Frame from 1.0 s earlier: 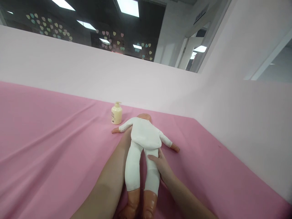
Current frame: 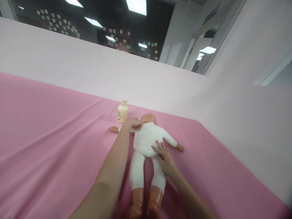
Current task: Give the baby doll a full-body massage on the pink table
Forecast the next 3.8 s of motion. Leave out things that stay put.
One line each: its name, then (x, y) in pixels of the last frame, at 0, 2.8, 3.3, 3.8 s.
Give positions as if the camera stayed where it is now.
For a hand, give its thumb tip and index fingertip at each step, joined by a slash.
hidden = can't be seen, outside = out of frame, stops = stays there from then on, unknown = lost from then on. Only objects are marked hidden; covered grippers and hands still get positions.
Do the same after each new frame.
right hand: (156, 156)/(151, 147) (152, 111)/(152, 107) (161, 112)/(160, 104) (159, 111)/(159, 100)

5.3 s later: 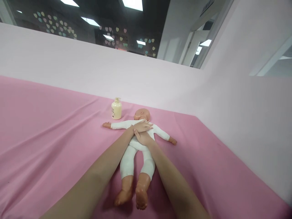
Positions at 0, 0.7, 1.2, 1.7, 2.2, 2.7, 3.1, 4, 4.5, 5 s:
left hand: (150, 129)/(153, 129) (146, 130)/(151, 128) (142, 131)/(146, 126) unknown
right hand: (133, 129)/(132, 124) (135, 138)/(134, 141) (141, 133)/(140, 132) (137, 128)/(133, 126) (141, 128)/(145, 123) (138, 137)/(134, 131) (137, 138)/(135, 141) (136, 132)/(135, 126) (141, 131)/(148, 126) (143, 143)/(139, 140)

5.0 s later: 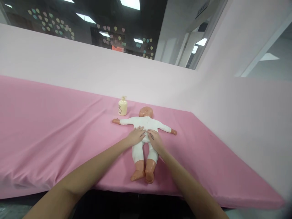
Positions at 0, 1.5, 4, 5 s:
left hand: (144, 134)/(146, 131) (147, 121)/(146, 123) (141, 132)/(139, 134) (143, 127)/(143, 128)

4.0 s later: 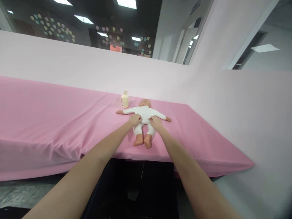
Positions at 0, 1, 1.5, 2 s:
left hand: (141, 118)/(140, 120) (143, 115)/(143, 117) (143, 113)/(143, 112) (144, 112)/(143, 112)

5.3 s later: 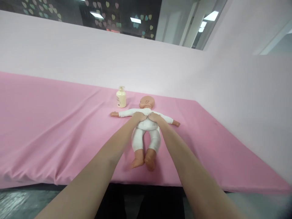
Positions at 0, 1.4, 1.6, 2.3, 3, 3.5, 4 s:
left hand: (147, 115)/(144, 117) (142, 122)/(143, 122) (139, 120)/(140, 121) (142, 114)/(144, 115) (143, 107)/(146, 107) (139, 110)/(138, 114) (142, 113)/(136, 109)

